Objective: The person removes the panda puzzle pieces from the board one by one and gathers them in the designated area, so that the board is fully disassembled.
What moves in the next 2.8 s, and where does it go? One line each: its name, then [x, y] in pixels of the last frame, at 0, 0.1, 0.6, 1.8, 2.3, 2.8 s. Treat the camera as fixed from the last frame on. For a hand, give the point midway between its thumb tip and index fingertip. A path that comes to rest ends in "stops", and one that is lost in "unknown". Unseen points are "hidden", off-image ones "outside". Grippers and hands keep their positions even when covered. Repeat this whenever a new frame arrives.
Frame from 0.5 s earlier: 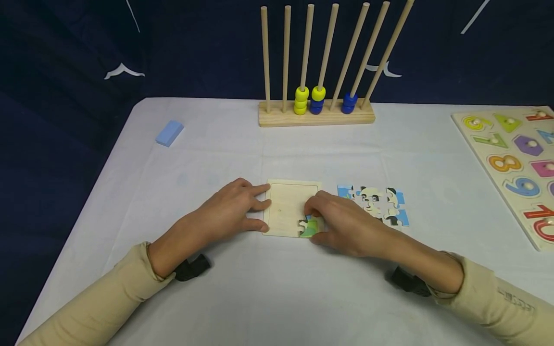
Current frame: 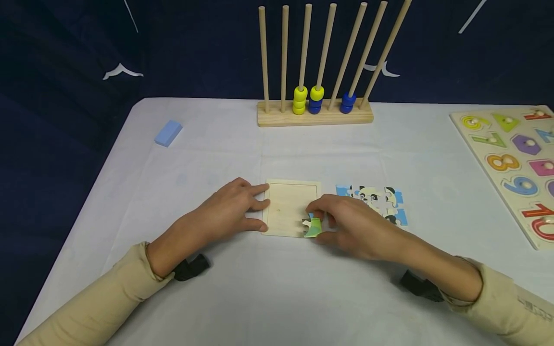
green and blue corner puzzle piece: [313, 226] [316, 227] [342, 227] [402, 238] [403, 239] hidden
right hand: [318, 229] [321, 230] [346, 229] [407, 242] [408, 241] unknown

